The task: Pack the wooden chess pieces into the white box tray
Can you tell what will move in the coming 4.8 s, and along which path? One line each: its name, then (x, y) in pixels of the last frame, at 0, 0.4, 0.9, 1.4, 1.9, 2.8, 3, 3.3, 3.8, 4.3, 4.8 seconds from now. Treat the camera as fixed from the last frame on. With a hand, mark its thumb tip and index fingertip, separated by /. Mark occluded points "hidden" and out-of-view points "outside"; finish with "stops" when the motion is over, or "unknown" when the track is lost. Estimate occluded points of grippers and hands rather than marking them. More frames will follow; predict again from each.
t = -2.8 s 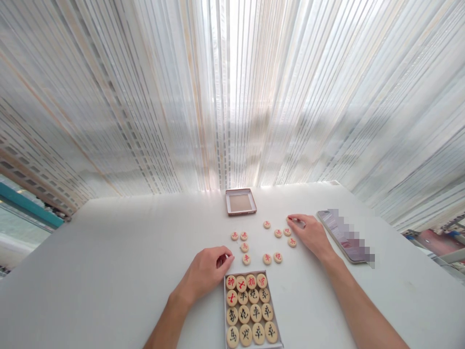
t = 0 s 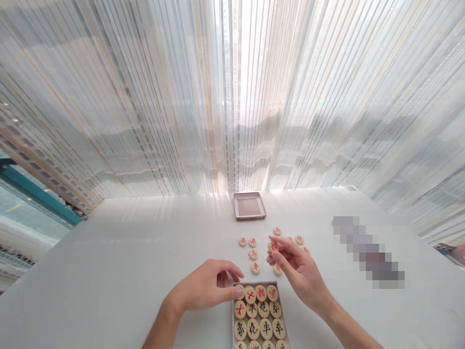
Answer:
round wooden chess piece with red 相: (273, 247) (270, 254) (267, 275) (264, 262) (259, 283) (259, 295) (250, 310) (243, 325) (240, 330) stops
left hand: (242, 293)/(245, 282) (235, 293)/(242, 284) (237, 293)/(242, 286) (240, 292)/(243, 281) (246, 316)/(247, 285) (253, 290)/(248, 287) (251, 288)/(248, 287) (247, 294)/(247, 283) (242, 305)/(247, 283) stops
right hand: (276, 253)/(270, 239) (273, 261)/(267, 248) (268, 270)/(264, 272) (265, 262)/(260, 260) (259, 283)/(261, 278) (260, 291)/(259, 291) (255, 315)/(254, 316) (251, 324)/(246, 335) (251, 339)/(244, 344) (248, 334)/(247, 339) (245, 328)/(251, 340)

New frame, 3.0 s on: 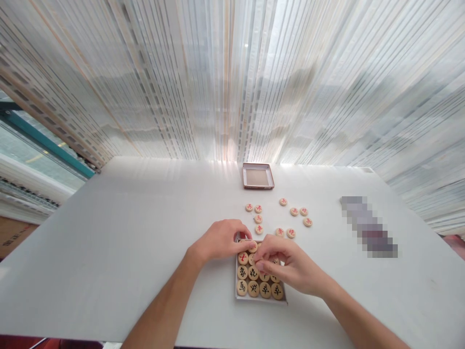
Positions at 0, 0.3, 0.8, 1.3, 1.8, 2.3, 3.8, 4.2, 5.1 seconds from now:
round wooden chess piece with red 相: (254, 260) (248, 269) (243, 273) stops
left hand: (255, 244)/(251, 244) (251, 248)/(251, 240) (246, 256)/(250, 241) (245, 256)/(250, 241) (245, 255)/(250, 241) (246, 253)/(249, 241) (242, 217)/(258, 214) (242, 218)/(256, 217) (241, 218)/(250, 222)
right hand: (259, 264)/(257, 264) (254, 269)/(249, 276) (252, 280)/(245, 282) (249, 276)/(247, 279) (247, 272)/(251, 280) (250, 275)/(258, 285) (281, 225)/(265, 217) (282, 223)/(267, 218) (277, 223)/(256, 221)

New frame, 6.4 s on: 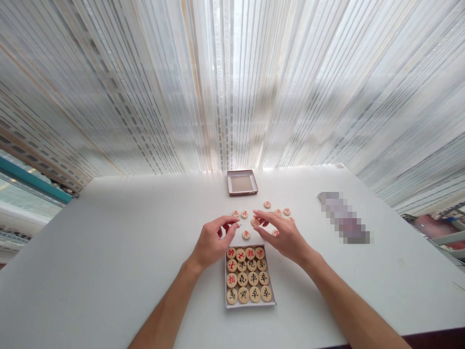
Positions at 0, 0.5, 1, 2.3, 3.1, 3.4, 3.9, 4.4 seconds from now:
round wooden chess piece with red 马: (255, 222) (246, 230) (247, 228) (261, 212) (259, 214) (260, 215) stops
left hand: (236, 224)/(240, 221) (249, 234)/(248, 228) (243, 232)/(245, 226) (236, 243)/(235, 248) (242, 248)/(238, 249) (252, 256)/(247, 247) (249, 251)/(245, 249) (247, 250)/(244, 249)
right hand: (259, 228)/(253, 212) (251, 240)/(245, 225) (252, 236)/(248, 224) (264, 217)/(261, 211) (263, 218)/(259, 212) (260, 220)/(260, 216) stops

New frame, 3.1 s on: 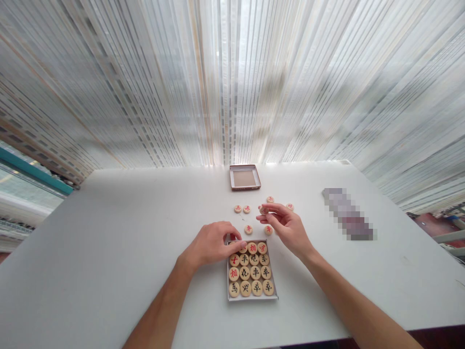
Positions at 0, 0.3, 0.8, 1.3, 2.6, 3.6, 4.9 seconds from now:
round wooden chess piece with red 马: (262, 209) (263, 211) (265, 214) (265, 212) (261, 217) (254, 240) (233, 291)
left hand: (245, 243)/(241, 244) (254, 251)/(250, 242) (251, 246)/(247, 244) (250, 245)/(247, 244) (247, 241)/(247, 243) stops
right hand: (267, 213)/(263, 207) (264, 216)/(264, 211) (264, 217)/(265, 214) (266, 214)/(266, 211) (264, 216)/(258, 212) (256, 244)/(255, 239) (236, 290)/(239, 294)

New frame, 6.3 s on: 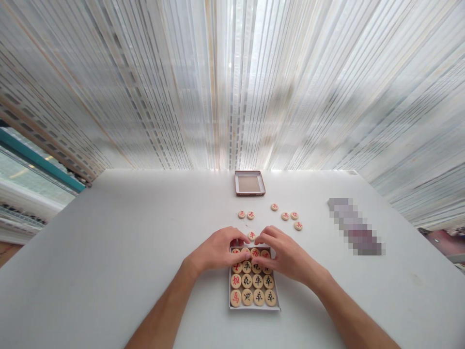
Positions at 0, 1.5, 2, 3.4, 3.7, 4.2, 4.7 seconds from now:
round wooden chess piece with red character: hidden (271, 237) (270, 228) (273, 216) stops
left hand: (249, 256)/(250, 245) (250, 266)/(250, 247) (248, 254)/(251, 246) stops
right hand: (255, 259)/(256, 248) (272, 240)/(271, 239) (273, 233)/(268, 231) (275, 224)/(270, 212) stops

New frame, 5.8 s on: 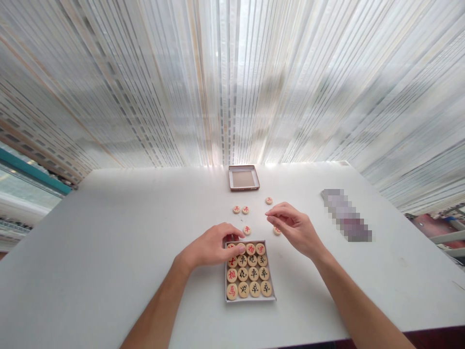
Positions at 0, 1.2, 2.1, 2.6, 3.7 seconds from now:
round wooden chess piece with red character: (270, 215) (268, 213) (264, 224) (262, 231) (250, 241)
right hand: (270, 218)/(266, 216) (268, 220)/(264, 207) (262, 230)/(262, 221) (259, 234)/(260, 228) (256, 244)/(249, 245)

